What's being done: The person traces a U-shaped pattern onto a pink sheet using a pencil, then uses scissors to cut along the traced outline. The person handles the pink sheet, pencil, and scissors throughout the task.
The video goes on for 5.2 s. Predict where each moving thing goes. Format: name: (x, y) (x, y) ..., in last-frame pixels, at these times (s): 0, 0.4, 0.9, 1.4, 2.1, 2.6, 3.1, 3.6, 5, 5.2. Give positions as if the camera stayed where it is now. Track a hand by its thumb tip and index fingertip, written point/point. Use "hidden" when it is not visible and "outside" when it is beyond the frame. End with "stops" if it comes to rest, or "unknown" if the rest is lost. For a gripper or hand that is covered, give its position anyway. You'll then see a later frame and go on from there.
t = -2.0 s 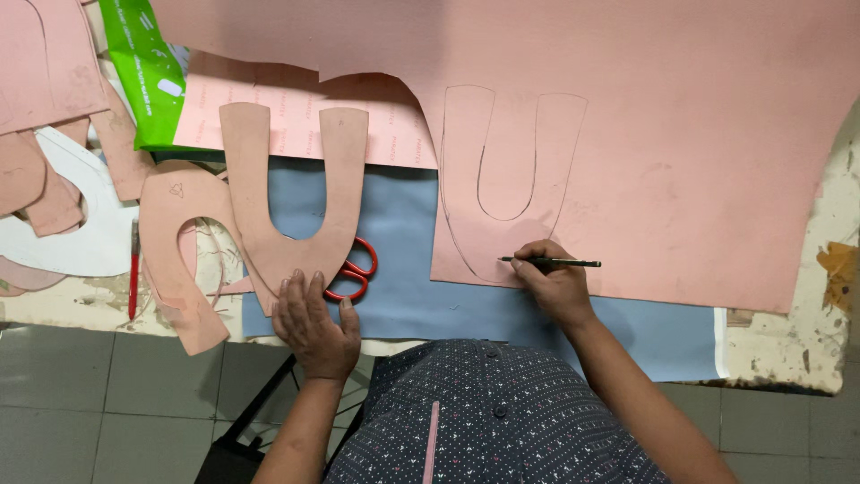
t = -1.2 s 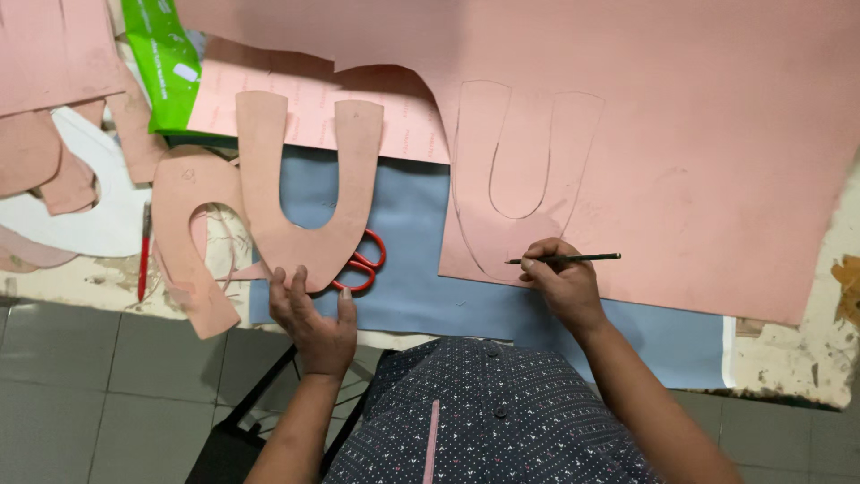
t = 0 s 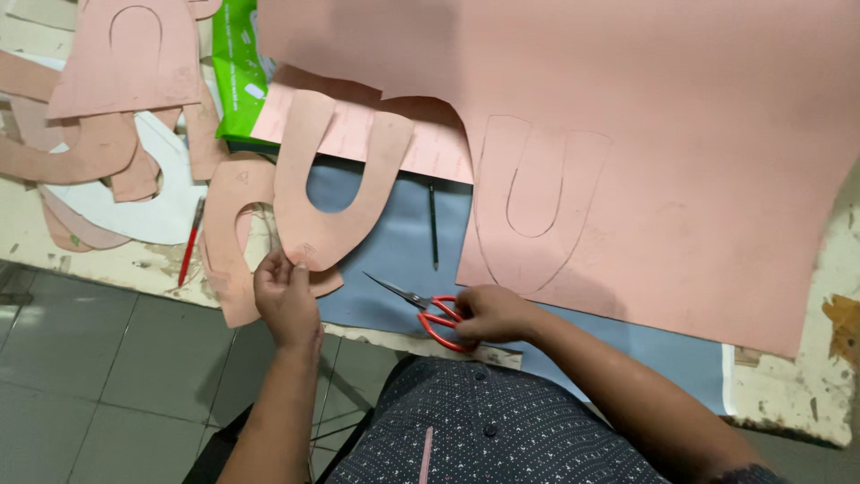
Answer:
red-handled scissors: (425, 305) (553, 331) (569, 381) (554, 397) (550, 361) (558, 353) (559, 344) (557, 338) (569, 306) (574, 293)
tan U-shaped template: (322, 231) (341, 236) stops
large pink sheet: (605, 155) (605, 155) (588, 148) (577, 137) (587, 143) (588, 145) (592, 147) (575, 142) (572, 131) (568, 121)
pink piece with traced U outline: (533, 203) (533, 203) (545, 209) (552, 217) (556, 219) (554, 223) (552, 229) (520, 235) (510, 247) (507, 249)
left hand: (300, 253)/(276, 238) (432, 270)/(424, 260) (484, 259)/(465, 245) (504, 271)/(502, 273) (502, 278)/(504, 281) (504, 293)/(508, 292) (501, 293)/(506, 288) (467, 300)/(470, 294) (449, 310)/(449, 292) (446, 313)/(445, 292)
right hand: (460, 336)/(464, 323) (537, 373)/(541, 356) (560, 400)/(552, 393) (561, 398)/(528, 396) (546, 362)/(518, 371) (534, 357)/(524, 379) (540, 352)/(531, 358) (563, 336)/(532, 356) (566, 304)/(544, 330) (579, 289)/(548, 317)

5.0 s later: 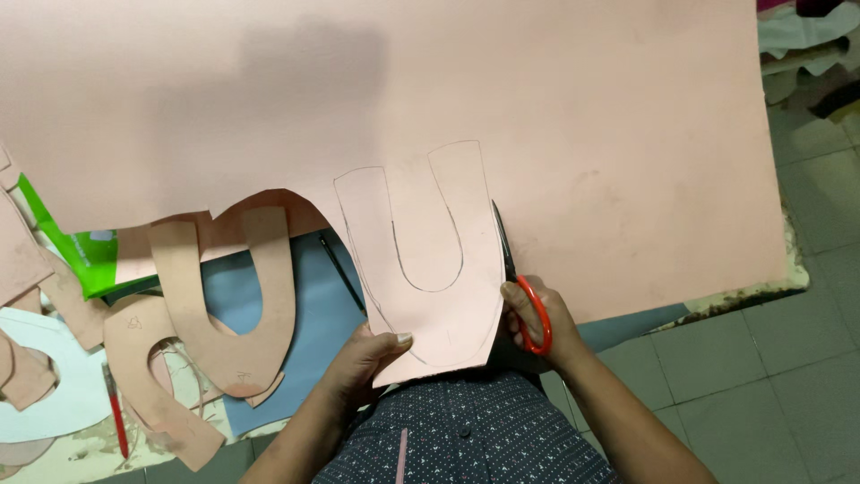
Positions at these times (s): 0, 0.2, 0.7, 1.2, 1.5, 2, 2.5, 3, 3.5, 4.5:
red-handled scissors: (515, 278) (512, 266) (511, 236) (501, 215) (488, 209) (471, 183) (490, 175) (523, 156) (529, 143) (495, 145)
large pink sheet: (417, 134) (408, 129) (411, 129) (418, 123) (432, 123) (447, 107) (447, 102) (452, 104) (448, 107) (429, 91)
pink piece with traced U outline: (426, 259) (425, 264) (433, 267) (426, 275) (416, 269) (401, 263) (408, 272) (420, 281) (425, 280) (435, 277)
left hand: (408, 338)/(407, 314) (406, 343)/(403, 315) (412, 343)/(413, 319) (398, 351)/(400, 325) (368, 375)/(397, 348) (407, 345)/(392, 327) (404, 359)/(392, 341) (414, 371)/(398, 352) (423, 370)/(409, 347) (430, 369)/(427, 339)
right hand: (509, 280)/(505, 310) (512, 263)/(501, 298) (507, 238)/(496, 264) (495, 223)/(486, 246) (474, 220)/(471, 239) (467, 189)/(453, 213) (498, 174)/(488, 210) (522, 159)/(530, 187) (523, 166)/(565, 164) (513, 164)/(520, 164)

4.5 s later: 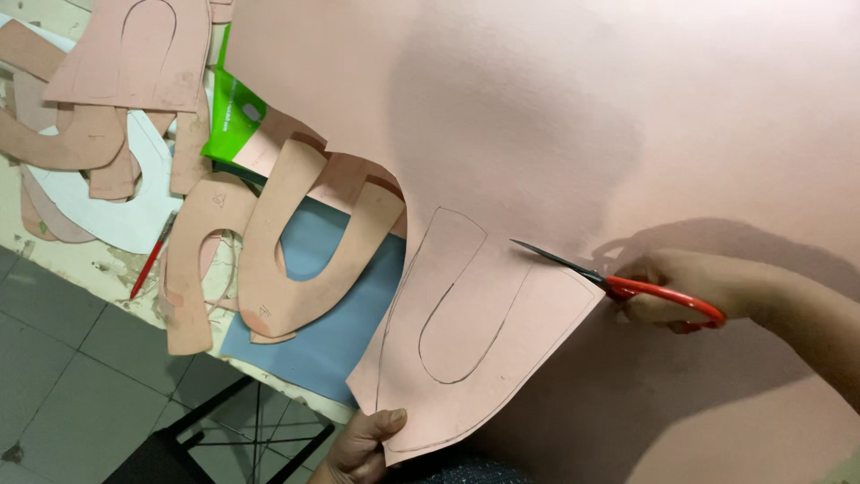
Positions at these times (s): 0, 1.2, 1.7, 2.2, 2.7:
red-handled scissors: (615, 285) (556, 254) (530, 233) (503, 216) (511, 217)
large pink sheet: (591, 188) (591, 179) (584, 173) (579, 155) (594, 145)
pink piece with traced U outline: (466, 336) (472, 342) (478, 344) (481, 348) (429, 314)
left hand: (404, 412)/(418, 380) (403, 420)/(430, 377) (406, 426)/(435, 380) (395, 443)/(430, 392) (356, 410)/(364, 372)
right hand: (620, 316)/(624, 317) (578, 276)/(574, 283) (542, 251)/(549, 260) (520, 240)/(544, 248) (499, 243)/(503, 243)

